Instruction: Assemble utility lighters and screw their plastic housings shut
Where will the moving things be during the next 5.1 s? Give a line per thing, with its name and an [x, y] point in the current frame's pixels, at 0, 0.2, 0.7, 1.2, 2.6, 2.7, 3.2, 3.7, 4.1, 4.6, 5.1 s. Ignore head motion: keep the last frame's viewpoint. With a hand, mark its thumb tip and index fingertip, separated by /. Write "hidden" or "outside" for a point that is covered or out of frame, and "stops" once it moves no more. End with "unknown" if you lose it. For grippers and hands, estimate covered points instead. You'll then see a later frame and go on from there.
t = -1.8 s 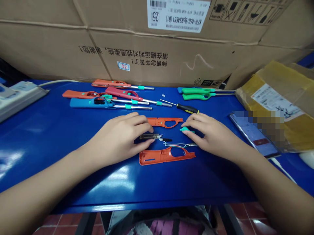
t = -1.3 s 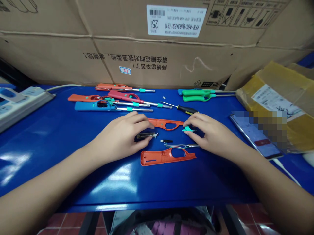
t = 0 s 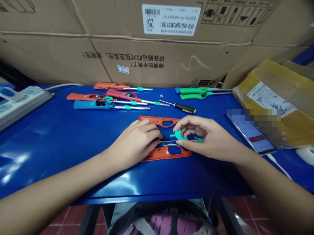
green plastic trigger: [179, 135] [178, 129] [170, 135] [167, 136] [175, 133] [176, 133] [176, 137] [174, 136] [176, 135] [175, 136] [176, 138]
small black piezo igniter: [165, 139] [168, 137] [165, 131] hidden [168, 133] [169, 133] [167, 133] [168, 133] [168, 134] [169, 135] [169, 139]
metal nozzle tube with wires: [199, 140] [205, 140] [225, 140] [224, 141] [197, 141] [197, 141] [197, 144] [197, 144] hidden hidden hidden
left hand: [161, 140]/[161, 139] [163, 139]/[166, 138] [168, 137]/[166, 128] [173, 139]/[170, 135] [168, 133]/[167, 132] [167, 131]/[166, 130] [165, 129]/[164, 131] [168, 132]/[167, 133] [167, 136]/[167, 135] [164, 139]/[166, 137] [166, 143]/[168, 142]
right hand: [179, 142]/[175, 133] [177, 137]/[177, 127] [170, 146]/[169, 134] [167, 148]/[168, 134] [175, 140]/[172, 131] [176, 141]/[174, 131] [176, 144]/[172, 135] [174, 142]/[168, 132] [175, 143]/[172, 131] [175, 141]/[173, 134] [176, 144]/[173, 138]

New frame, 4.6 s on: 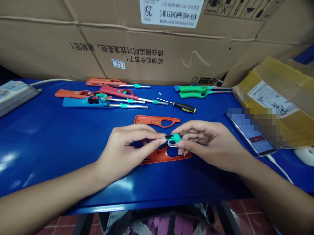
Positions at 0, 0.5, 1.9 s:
green plastic trigger: [176, 138] [176, 141] [167, 148]
small black piezo igniter: [168, 137] [169, 141] [161, 148]
left hand: [164, 141]/[166, 139] [165, 147]/[168, 145] [155, 157]/[156, 154]
right hand: [176, 145]/[173, 136] [177, 148]/[173, 140] [172, 149]/[168, 143]

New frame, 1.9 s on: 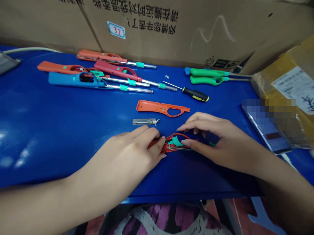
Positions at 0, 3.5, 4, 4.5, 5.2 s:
green plastic trigger: [176, 141] [168, 135] stops
metal nozzle tube with wires: [211, 144] [194, 138] [194, 138] [210, 133] [206, 133]
orange lighter housing half: [166, 146] [164, 136] [164, 136] [162, 136] [161, 137]
left hand: [161, 150]/[161, 146] [153, 144]/[178, 135] [157, 146]/[180, 139] [152, 147]/[176, 139] [149, 151]/[176, 143]
right hand: [183, 142]/[177, 135] [205, 138]/[199, 143] [203, 138]/[198, 147] [194, 136]/[192, 135] [186, 136]/[190, 138]

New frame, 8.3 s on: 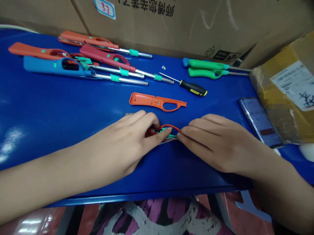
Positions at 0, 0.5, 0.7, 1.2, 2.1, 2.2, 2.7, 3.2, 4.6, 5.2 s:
green plastic trigger: [165, 131] [165, 131] [165, 132] [170, 135] [169, 138] [170, 138] [168, 137] [168, 138] [170, 140] [170, 141]
left hand: [149, 142]/[172, 131] [148, 141]/[175, 130] [148, 142]/[174, 130] [148, 141]/[177, 131] [160, 145]/[173, 139] [159, 145]/[173, 141] [160, 148]/[166, 145] [162, 149]/[168, 144] [165, 149]/[169, 146] [165, 147]/[167, 145]
right hand: [190, 142]/[181, 139] [188, 140]/[183, 138] [187, 139]/[183, 139] [185, 132]/[183, 139] [184, 138]/[180, 140] [186, 139]/[179, 141] [187, 140]/[180, 141] [181, 140]/[176, 143] [181, 146]/[177, 148] [181, 148]/[176, 147]

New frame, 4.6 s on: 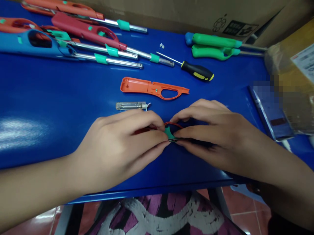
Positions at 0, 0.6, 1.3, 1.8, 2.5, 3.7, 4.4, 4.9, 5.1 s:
green plastic trigger: [169, 133] [169, 135] [171, 138] [172, 139] [172, 141] [171, 134] [175, 130] stops
metal nozzle tube with wires: hidden hidden [211, 137] [211, 139] [213, 144] [205, 137] [250, 128] stops
clear fuel tank with white valve: [132, 106] [132, 106] [132, 106] [132, 106] [132, 106] [132, 106] [128, 107] [127, 110] [141, 119]
orange lighter housing half: [157, 131] [157, 132] [158, 136] [156, 142] [157, 141] [161, 134] [150, 131] stops
left hand: [163, 144]/[169, 141] [163, 143]/[166, 140] [166, 147]/[173, 148] [169, 147]/[174, 149] [161, 153]/[169, 151] [164, 144]/[171, 140] [137, 120]/[136, 106] [140, 109]/[144, 111] [146, 119]/[153, 122]
right hand: [182, 140]/[177, 142] [183, 143]/[176, 141] [186, 140]/[177, 141] [186, 142]/[180, 142] [186, 146]/[180, 145] [185, 137]/[180, 141] [170, 139]/[164, 137] [169, 136]/[163, 137] [169, 135]/[165, 137]

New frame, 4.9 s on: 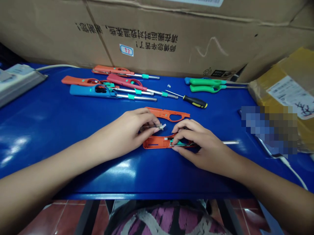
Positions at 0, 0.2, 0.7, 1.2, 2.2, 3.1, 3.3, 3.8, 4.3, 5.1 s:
clear fuel tank with white valve: [151, 128] [161, 133] [166, 135] [167, 139] [168, 141] stops
orange lighter housing half: [164, 142] [164, 142] [172, 144] stops
left hand: [160, 128]/[160, 129] [164, 134]/[167, 136] [169, 140]/[176, 136] [170, 144]/[177, 142] [171, 146]/[180, 141] [170, 143]/[177, 143] [170, 144]/[177, 143] [170, 145]/[179, 141] [171, 144]/[180, 141] [170, 145]/[177, 144]
right hand: [177, 147]/[174, 147] [178, 146]/[174, 147] [183, 145]/[183, 145] [183, 142]/[181, 145] [182, 142]/[181, 147] [181, 142]/[181, 146] [182, 142]/[181, 146] [180, 141]/[180, 146] stops

